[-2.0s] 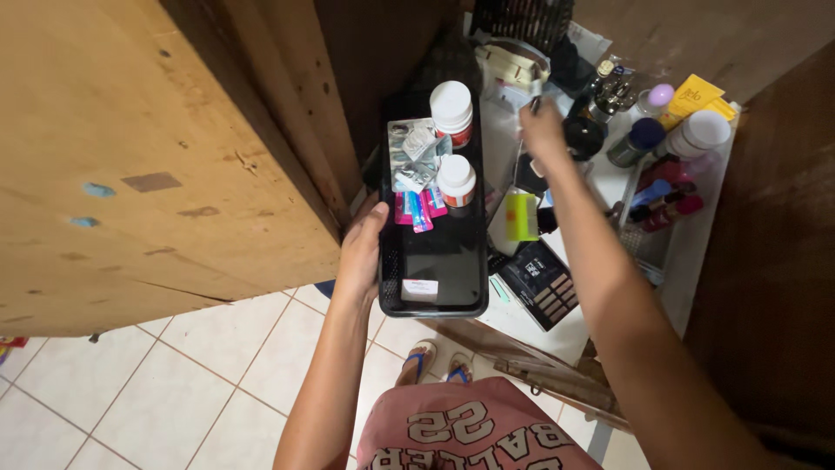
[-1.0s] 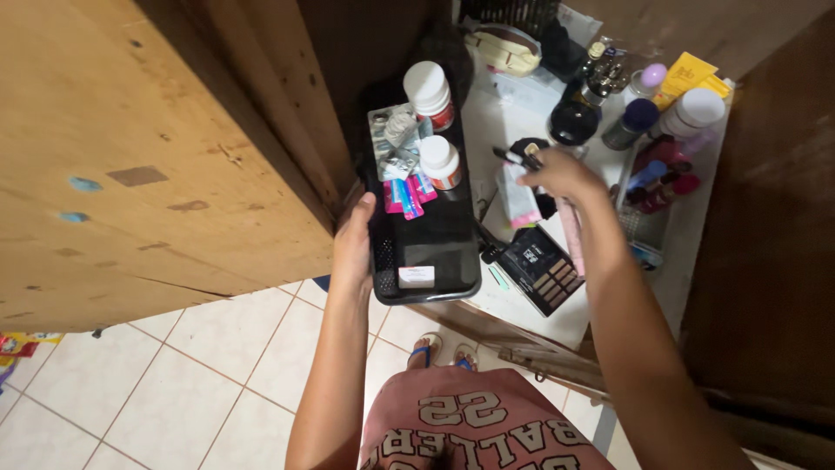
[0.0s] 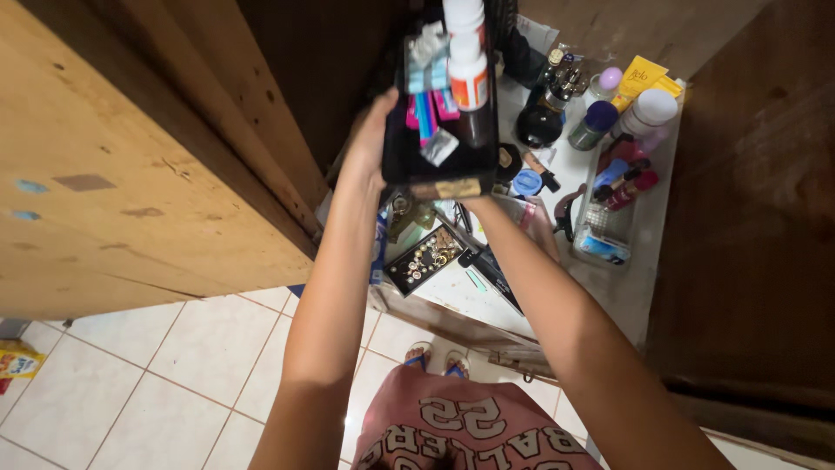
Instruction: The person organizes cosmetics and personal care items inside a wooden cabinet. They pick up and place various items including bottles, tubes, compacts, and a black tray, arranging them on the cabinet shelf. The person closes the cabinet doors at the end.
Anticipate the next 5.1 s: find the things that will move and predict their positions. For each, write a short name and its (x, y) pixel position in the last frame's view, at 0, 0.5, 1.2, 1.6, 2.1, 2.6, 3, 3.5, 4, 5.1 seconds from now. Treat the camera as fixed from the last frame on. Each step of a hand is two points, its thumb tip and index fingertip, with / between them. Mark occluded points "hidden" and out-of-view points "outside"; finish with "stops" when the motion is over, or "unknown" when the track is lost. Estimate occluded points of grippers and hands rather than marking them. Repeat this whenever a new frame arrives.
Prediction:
black tray of medicines: (444, 111) (450, 85) (466, 150) (477, 154) (464, 150) (457, 151) (455, 152) (462, 146) stops
bunch of black makeup pencils: (463, 215) (472, 196) (513, 163) (529, 160) (514, 164) (504, 166) (501, 173) (508, 196) (531, 203) (493, 197)
left hand: (394, 89)/(420, 95) (404, 56)/(421, 66) (438, 125)/(445, 131) (435, 172)/(440, 165) (459, 231)/(457, 211) (446, 270)/(448, 233) (420, 262)/(424, 231) (448, 229)/(449, 212) (497, 230)/(490, 219) (454, 200)/(456, 188)
right hand: (430, 166)/(428, 151) (482, 139)/(474, 130) (495, 157)/(503, 156) (515, 151)/(516, 153) (501, 155)/(503, 153) (491, 159)/(494, 156) (490, 161)/(497, 162) (526, 165)/(519, 162) (528, 193)/(515, 196) (524, 198)/(530, 189)

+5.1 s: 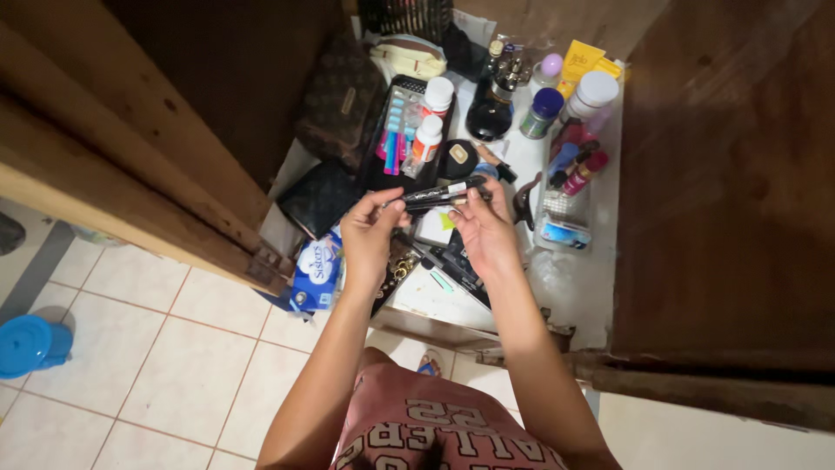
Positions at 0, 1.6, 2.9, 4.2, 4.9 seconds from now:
long dark makeup brush: (424, 255) (424, 255) (424, 255) (568, 183) hidden
left hand: (401, 203)/(402, 191) outside unknown
right hand: (472, 192)/(477, 184) (472, 187)/(466, 179) (448, 228)/(446, 220) (585, 223)/(585, 216) (545, 251)/(561, 229)

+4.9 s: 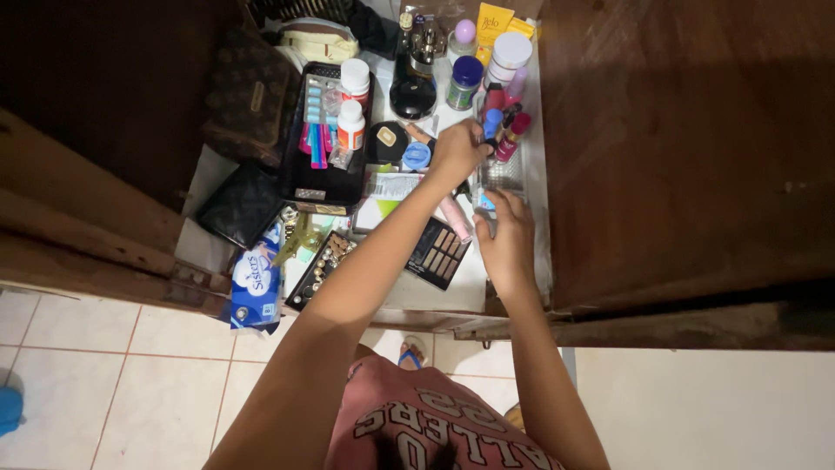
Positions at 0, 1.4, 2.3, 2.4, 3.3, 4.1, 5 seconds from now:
beige concealer tube with black cap: (421, 136) (515, 146) (504, 153) stops
small round blue tin: (416, 157) (416, 157) (421, 158) (422, 158) (474, 56) (460, 64) (460, 64)
left hand: (488, 148)/(479, 135) (517, 144)/(521, 134) (412, 153)/(424, 142) (414, 158)/(423, 144) (470, 67)/(468, 37) (422, 151)/(419, 148) (394, 181)/(406, 156)
right hand: (478, 216)/(487, 192) (457, 221)/(463, 199) (458, 225)/(450, 203) (457, 226)/(448, 204) (470, 226)/(460, 205) (460, 230)/(439, 207) (418, 226)/(400, 201)

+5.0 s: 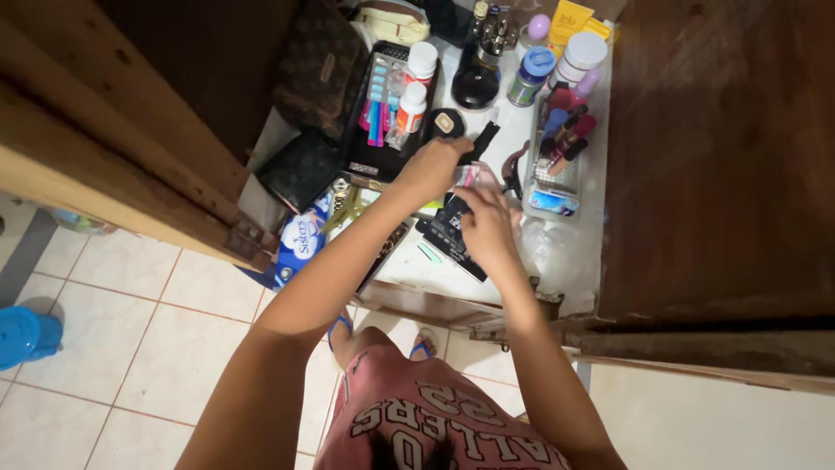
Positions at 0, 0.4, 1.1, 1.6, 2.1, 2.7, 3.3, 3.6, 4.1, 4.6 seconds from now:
pink and white sachet: (470, 175) (445, 134) (383, 76) (388, 64) (377, 82) stops
small neon green comb: (433, 204) (433, 204) (430, 177) (499, 133) (545, 140) (570, 149) (592, 156) (584, 160) stops
pale pink cosmetic tube: (491, 183) (491, 183) (491, 183) (491, 183) (491, 183) (491, 183) (491, 183) (498, 188) (485, 168) (476, 137)
left hand: (453, 167)/(469, 144) (438, 130)/(439, 109) (367, 67)/(375, 55) (379, 81)/(379, 43) (462, 113)/(472, 77) (601, 120)/(605, 121) (589, 138)/(602, 141) (557, 105)/(577, 98) (447, 110)/(456, 94) (469, 188)/(466, 155)
right hand: (470, 216)/(457, 188) (490, 159)/(469, 126) (418, 202)/(447, 170) (505, 165)/(513, 143) (541, 168)/(552, 150) (525, 205)/(552, 187) (536, 218)/(551, 195) (517, 212)/(519, 192) (491, 193)/(501, 175) (469, 161)/(486, 138)

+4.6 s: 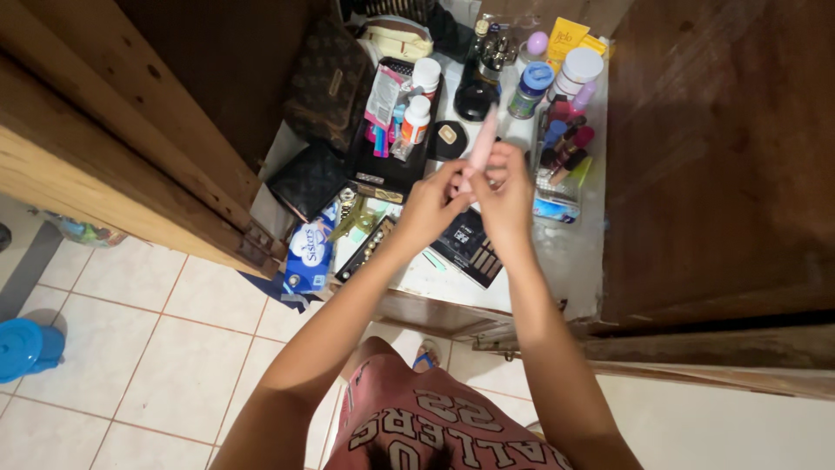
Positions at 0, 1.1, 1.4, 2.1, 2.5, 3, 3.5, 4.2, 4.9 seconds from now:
pale pink cosmetic tube: (480, 148) (589, 164) (582, 171) stops
black box lid with white lining: (440, 186) (440, 186) (440, 186) (440, 186) (430, 192) (463, 151) (495, 172) (386, 222) (418, 179)
black box of jewelry: (367, 249) (367, 249) (367, 249) (367, 249) (367, 249) (377, 258) (395, 251) (403, 219) (430, 185)
left hand: (473, 196)/(469, 165) (577, 174)/(586, 151) (571, 174)/(579, 148) (414, 159)/(418, 142) (362, 228)/(363, 216) (384, 293)/(357, 267) (387, 284)/(360, 248) (402, 241)/(369, 182) (424, 207)/(407, 148)
right hand: (472, 171)/(489, 149) (542, 231)/(560, 211) (540, 233)/(556, 212) (462, 194)/(470, 186) (449, 191)/(464, 173) (490, 152)/(486, 143) (511, 170)/(515, 153) (408, 248)/(406, 195) (431, 208)/(426, 163)

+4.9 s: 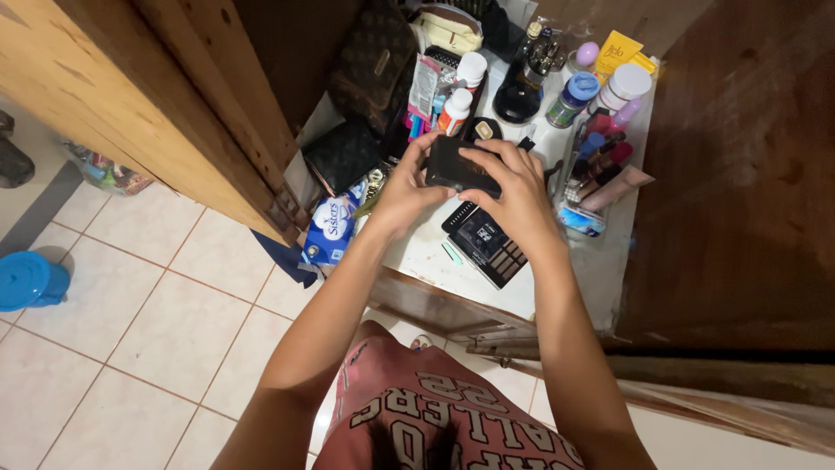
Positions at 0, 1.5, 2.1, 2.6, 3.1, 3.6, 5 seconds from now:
black box lid with white lining: (465, 164) (505, 133) (481, 59) (457, 39) (480, 64) (517, 126) (546, 124)
black box of jewelry: (463, 175) (504, 140) (480, 68) (459, 48) (481, 73) (517, 132) (546, 130)
round black compact: (483, 132) (483, 132) (483, 132) (478, 138) (513, 141) (554, 182) hidden
left hand: (452, 197)/(443, 135) (475, 130)/(466, 88) (457, 100)/(447, 46) (439, 82)/(421, 32) (464, 105)/(447, 64) (511, 154)/(483, 119) (559, 153)/(527, 114)
right hand: (461, 198)/(463, 153) (551, 126)/(532, 132) (513, 107)/(513, 95) (469, 146)/(491, 120) (519, 137)/(534, 130) (575, 161)/(566, 157) (506, 170)/(516, 169)

